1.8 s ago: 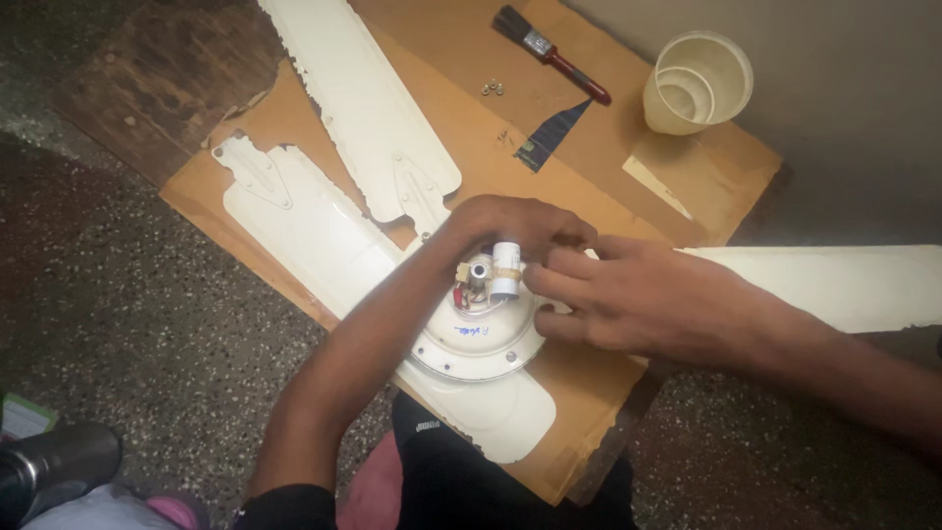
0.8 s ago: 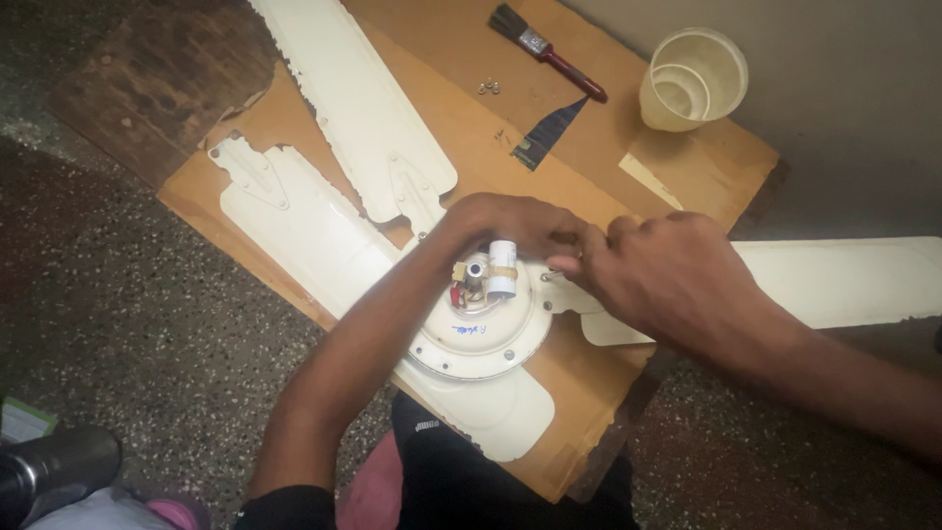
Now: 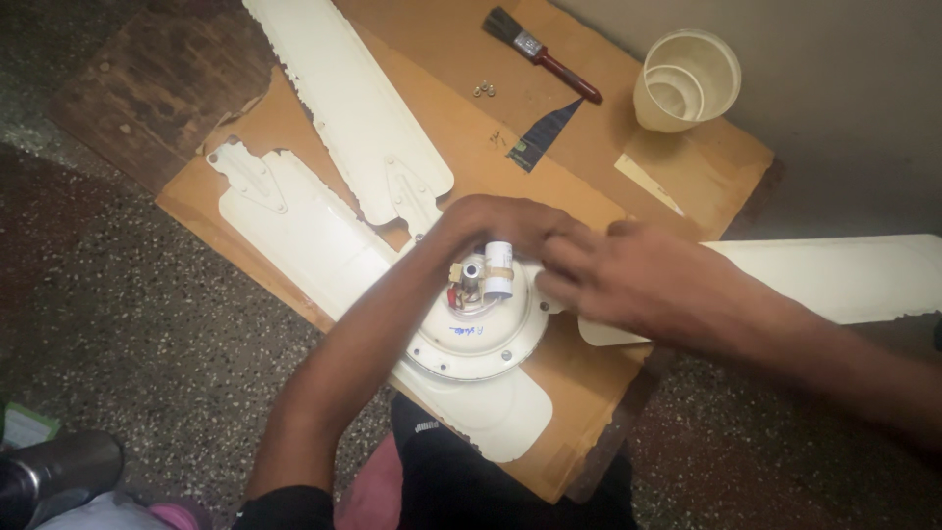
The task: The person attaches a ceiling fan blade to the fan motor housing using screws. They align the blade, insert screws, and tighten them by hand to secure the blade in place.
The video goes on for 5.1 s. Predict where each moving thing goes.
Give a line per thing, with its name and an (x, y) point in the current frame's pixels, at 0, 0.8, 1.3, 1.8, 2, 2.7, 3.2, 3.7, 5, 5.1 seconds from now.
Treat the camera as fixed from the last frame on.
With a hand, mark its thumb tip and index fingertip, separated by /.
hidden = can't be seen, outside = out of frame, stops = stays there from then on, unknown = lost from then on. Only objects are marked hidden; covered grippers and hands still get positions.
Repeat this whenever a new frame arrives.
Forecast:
right hand: (595, 282)/(555, 266) (573, 306)/(515, 297) (608, 280)/(548, 263) (612, 280)/(559, 251) (564, 295)/(537, 254) (583, 288)/(571, 256) (594, 275)/(537, 247) (587, 304)/(514, 276) (556, 294)/(580, 236) (579, 275)/(542, 234)

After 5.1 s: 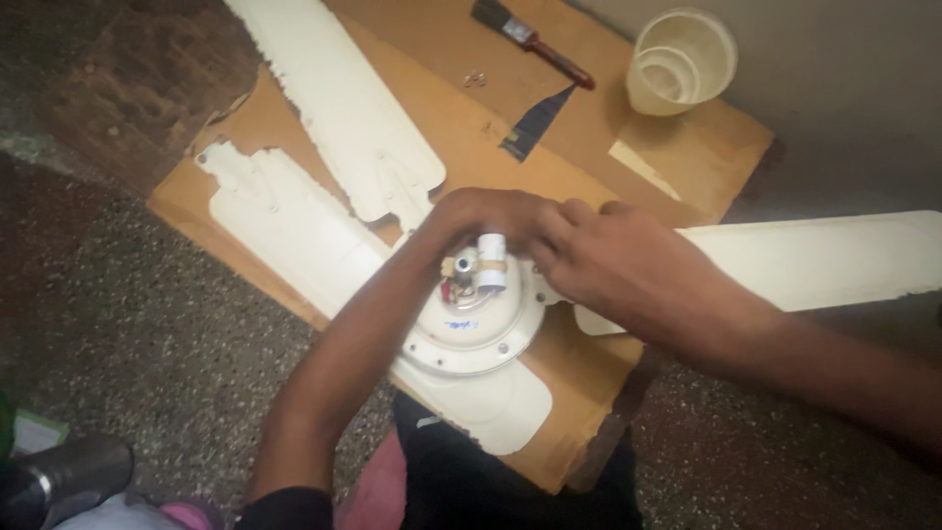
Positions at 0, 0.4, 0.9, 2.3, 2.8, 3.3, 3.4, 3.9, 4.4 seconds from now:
right hand: (569, 267)/(531, 226) (530, 291)/(498, 272) (537, 260)/(570, 227) (527, 258)/(555, 223) (530, 264)/(550, 226) (548, 279)/(508, 235) (536, 259)/(542, 204) (523, 282)/(547, 229) (539, 307)/(511, 253)

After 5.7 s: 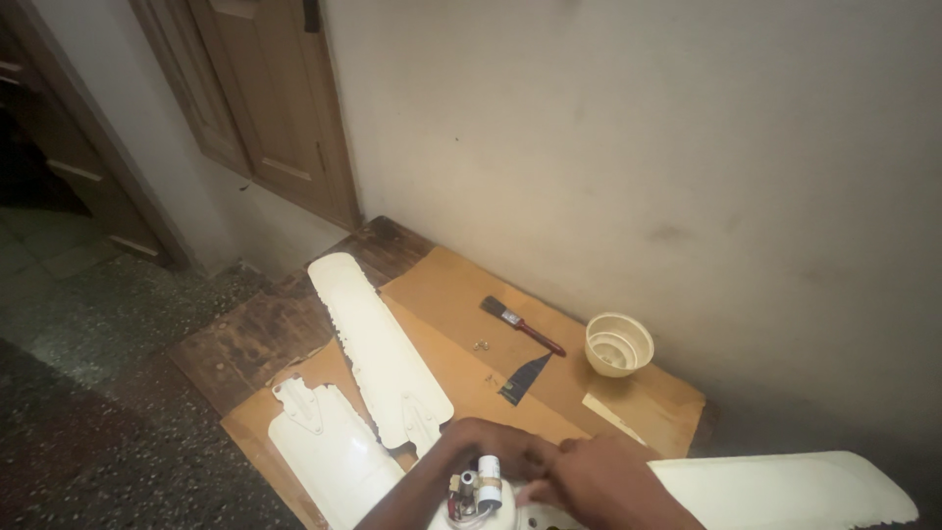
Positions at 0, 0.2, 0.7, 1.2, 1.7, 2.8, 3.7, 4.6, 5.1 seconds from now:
right hand: (530, 497)/(538, 458) (529, 482)/(549, 452) (527, 495)/(547, 460) (536, 515)/(536, 470) (560, 509)/(542, 476) (530, 488)/(552, 458) (552, 511)/(519, 482) (537, 492)/(560, 457) (536, 517)/(545, 469)

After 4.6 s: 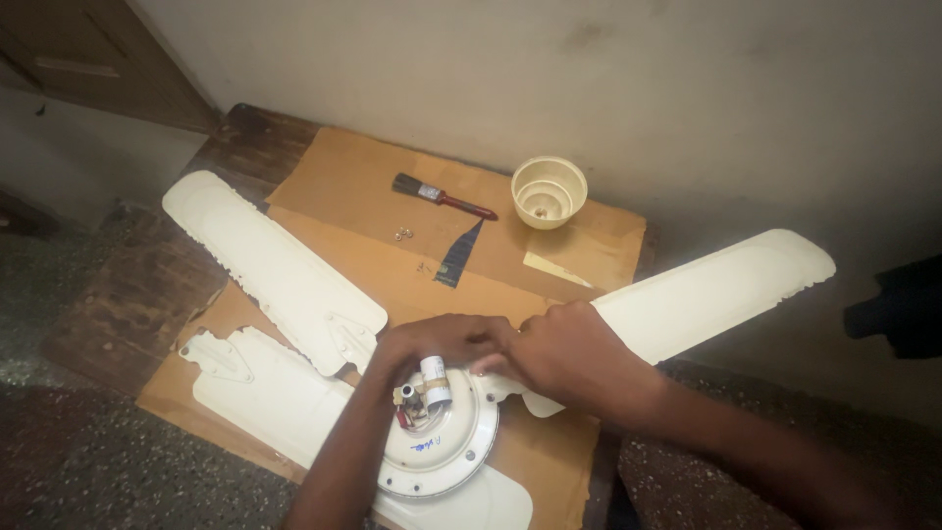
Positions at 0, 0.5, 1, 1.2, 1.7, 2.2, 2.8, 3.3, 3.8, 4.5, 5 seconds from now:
black-handled screwdriver: hidden hidden hidden hidden hidden (493, 352) (485, 366) (486, 374) (485, 382) (495, 358) (492, 353)
left hand: (498, 357)/(514, 350) (490, 356)/(512, 347) (494, 346)/(496, 351) (488, 355)/(504, 343) (484, 356)/(502, 342) (487, 358)/(494, 349) (478, 378)/(499, 350) (489, 359)/(495, 358) (488, 335)/(491, 333) (491, 377)/(505, 354) (491, 376)/(501, 350)
right hand: (483, 376)/(502, 333) (484, 402)/(486, 351) (505, 399)/(484, 387) (479, 404)/(490, 358) (495, 409)/(467, 387) (475, 376)/(488, 342) (455, 386)/(471, 371) (457, 389)/(483, 360) (457, 392)/(488, 366) (468, 372)/(494, 355) (538, 456)/(523, 430)

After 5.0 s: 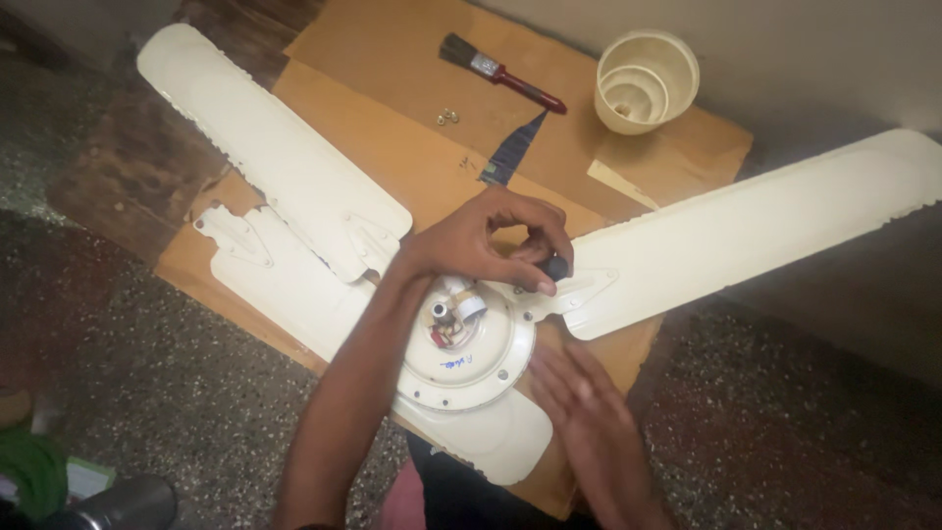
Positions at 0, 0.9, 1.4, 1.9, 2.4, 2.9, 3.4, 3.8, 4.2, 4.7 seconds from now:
black-handled screwdriver: (551, 269) (551, 273) (491, 193) (505, 234) (510, 241) (513, 252) stops
left hand: (545, 296)/(561, 267) (545, 299)/(562, 271) (480, 147)/(489, 147) (509, 222)/(504, 198) (515, 239)/(513, 207) (516, 252)/(516, 219) (517, 254)/(512, 224) (518, 255)/(510, 226) (523, 254)/(514, 229) (518, 259)/(510, 225)
right hand: (582, 380)/(567, 347) (554, 294)/(530, 276) (552, 295)/(529, 267) (550, 294)/(526, 266) (583, 295)/(526, 267) (588, 286)/(517, 252) (586, 285)/(540, 256) (581, 281)/(521, 242) (579, 283)/(537, 245) (579, 282)/(538, 245)

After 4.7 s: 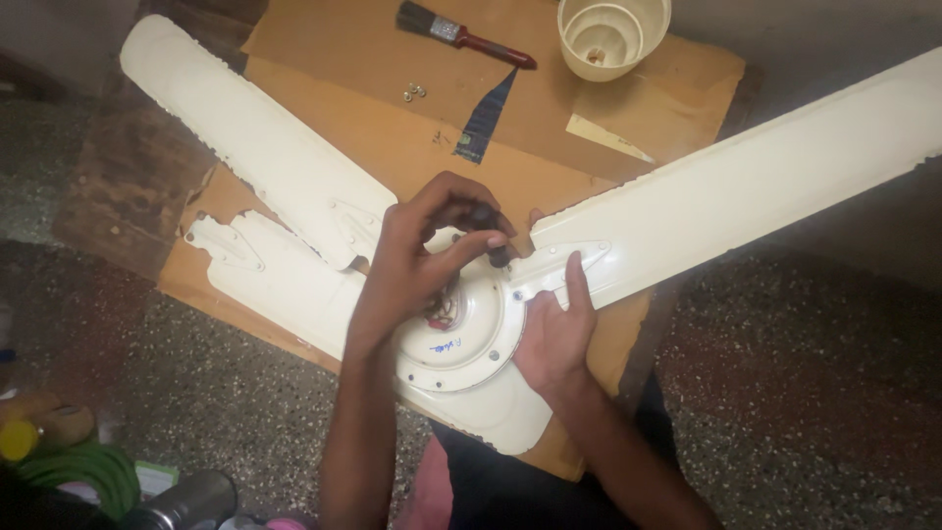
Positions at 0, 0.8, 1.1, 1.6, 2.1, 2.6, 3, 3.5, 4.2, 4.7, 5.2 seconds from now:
black-handled screwdriver: (493, 240) (489, 244) (497, 251) (494, 249) (504, 263) (507, 269) (509, 273) hidden hidden hidden hidden
white ceiling fan blade: (748, 180) (727, 192) (731, 190) (737, 194) (735, 196) (739, 197) (747, 197) (742, 195) stops
left hand: (500, 240)/(488, 204) (505, 269)/(495, 229) (511, 276)/(496, 243) (501, 275)/(507, 222) (465, 287)/(494, 248) (498, 292)/(524, 275) (496, 284)/(470, 251) (501, 284)/(503, 274) (528, 249)/(501, 251) (515, 283)/(510, 274) (502, 306)/(529, 255)
right hand: (575, 253)/(530, 218) (569, 259)/(529, 227) (570, 258)/(527, 226) (570, 261)/(532, 229) (568, 264)/(530, 231) (569, 262)/(528, 228) (571, 259)/(531, 226) (564, 263)/(525, 230) (556, 264)/(530, 228) stops

